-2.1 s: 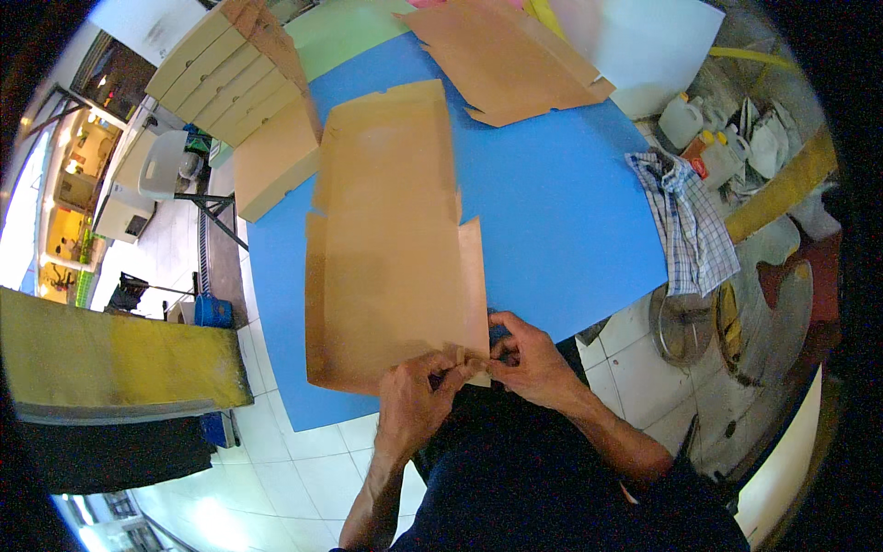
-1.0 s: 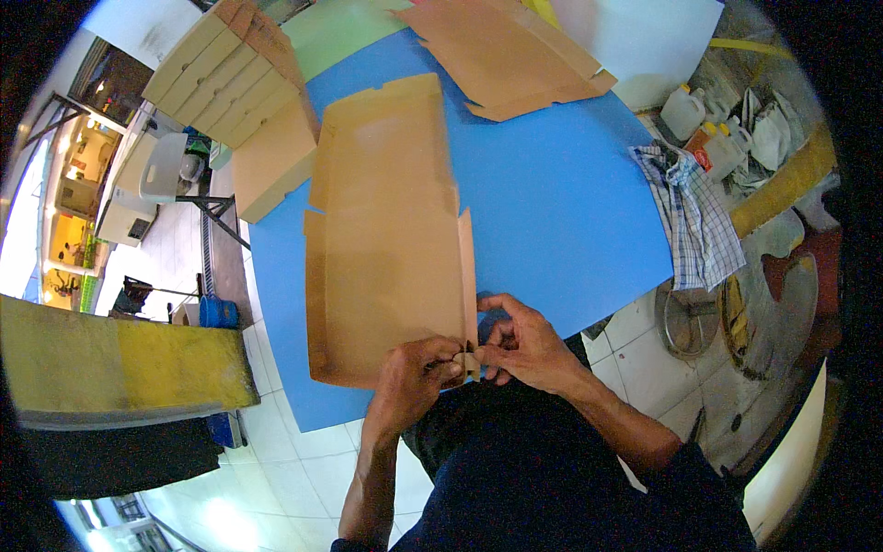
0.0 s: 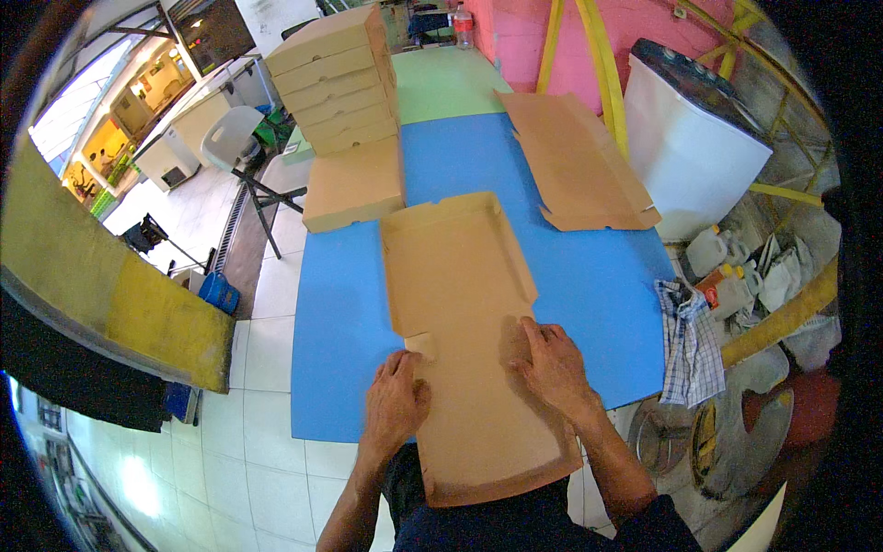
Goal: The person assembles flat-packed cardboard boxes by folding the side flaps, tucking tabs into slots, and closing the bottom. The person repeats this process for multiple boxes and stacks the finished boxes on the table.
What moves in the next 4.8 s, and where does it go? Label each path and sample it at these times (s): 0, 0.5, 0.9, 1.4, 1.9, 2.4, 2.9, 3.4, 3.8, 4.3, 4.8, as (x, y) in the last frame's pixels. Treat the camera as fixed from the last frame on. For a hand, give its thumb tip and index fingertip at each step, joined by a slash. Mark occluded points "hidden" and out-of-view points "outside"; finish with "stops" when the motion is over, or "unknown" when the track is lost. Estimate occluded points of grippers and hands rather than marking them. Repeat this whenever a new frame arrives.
brown cardboard pizza box: (476, 345) (472, 344) (474, 342) (472, 344) (458, 346) (456, 358) (446, 356) (408, 321) (364, 312) stops
left hand: (422, 378)/(417, 357) (411, 334)/(403, 313) (388, 387)/(398, 381) (396, 343)/(394, 342) (400, 347)/(399, 343) (394, 398)/(389, 386) (387, 397)/(384, 387) (406, 363)/(402, 358) (435, 292)/(440, 303) (433, 305)/(430, 306) (432, 310)/(437, 301)
right hand: (518, 358)/(528, 321) (511, 333)/(527, 291) (553, 362)/(569, 325) (551, 304)/(548, 303) (514, 310)/(523, 305) (532, 358)/(534, 333) (511, 319)/(518, 316) (474, 293)/(476, 280) (441, 314)/(433, 300) (445, 295)/(443, 286) (446, 301)/(446, 285)

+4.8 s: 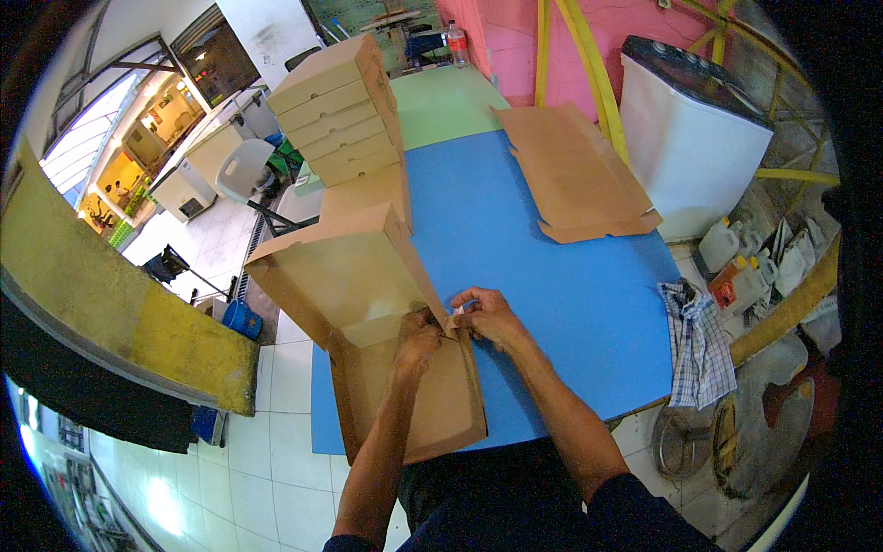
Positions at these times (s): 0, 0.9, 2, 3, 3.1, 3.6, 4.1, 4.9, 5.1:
brown cardboard pizza box: (375, 334) (378, 336) (386, 328) (442, 298) (453, 300) (455, 304) stops
left hand: (442, 329)/(447, 320) (439, 322)/(440, 316) (454, 327)/(452, 318) (396, 354)/(386, 335) (400, 361)/(390, 339) (392, 363)/(386, 350) (398, 362)/(392, 350) (397, 356)/(385, 345) (388, 356)/(373, 346)
right hand: (454, 320)/(453, 305) (456, 318)/(455, 305) (477, 337)/(481, 328) (388, 343)/(397, 349) (394, 348)/(400, 354) (394, 367)/(402, 348) (401, 359)/(405, 349) stops

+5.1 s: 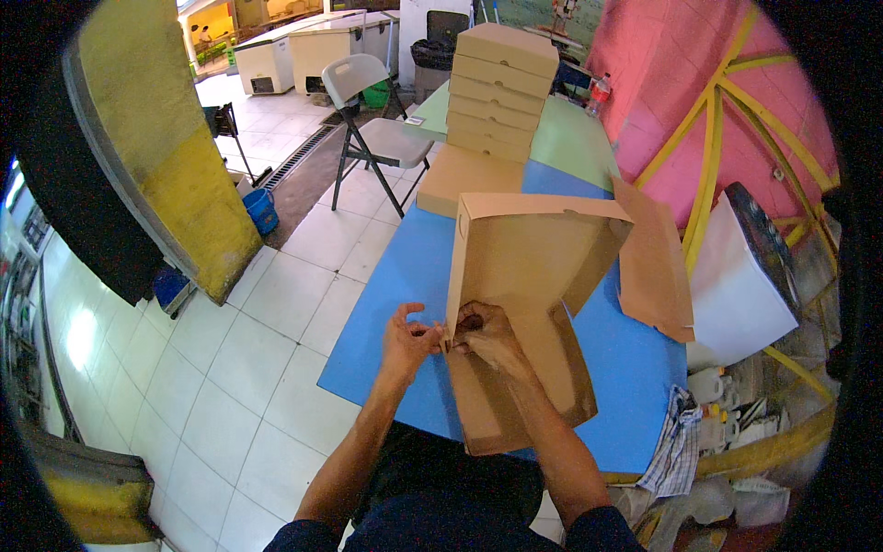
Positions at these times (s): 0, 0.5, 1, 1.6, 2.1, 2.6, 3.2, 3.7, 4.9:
brown cardboard pizza box: (527, 312) (524, 316) (504, 316) (481, 328) (481, 330) (486, 310) (475, 301) (454, 196) (475, 180)
left hand: (440, 326)/(425, 309) (443, 332)/(424, 294) (442, 328)/(438, 286) (397, 306)/(411, 258) (424, 387)/(410, 340) (432, 363)/(423, 345) (430, 351)/(413, 328) (381, 351)/(370, 341) (367, 363)/(368, 359)
right hand: (454, 335)/(454, 326) (453, 339)/(453, 330) (576, 346)/(584, 344) (558, 342)/(566, 310) (529, 405)/(548, 366) (523, 379)/(533, 346) (518, 369)/(520, 355) (496, 256)/(494, 230) (504, 226)/(509, 199)

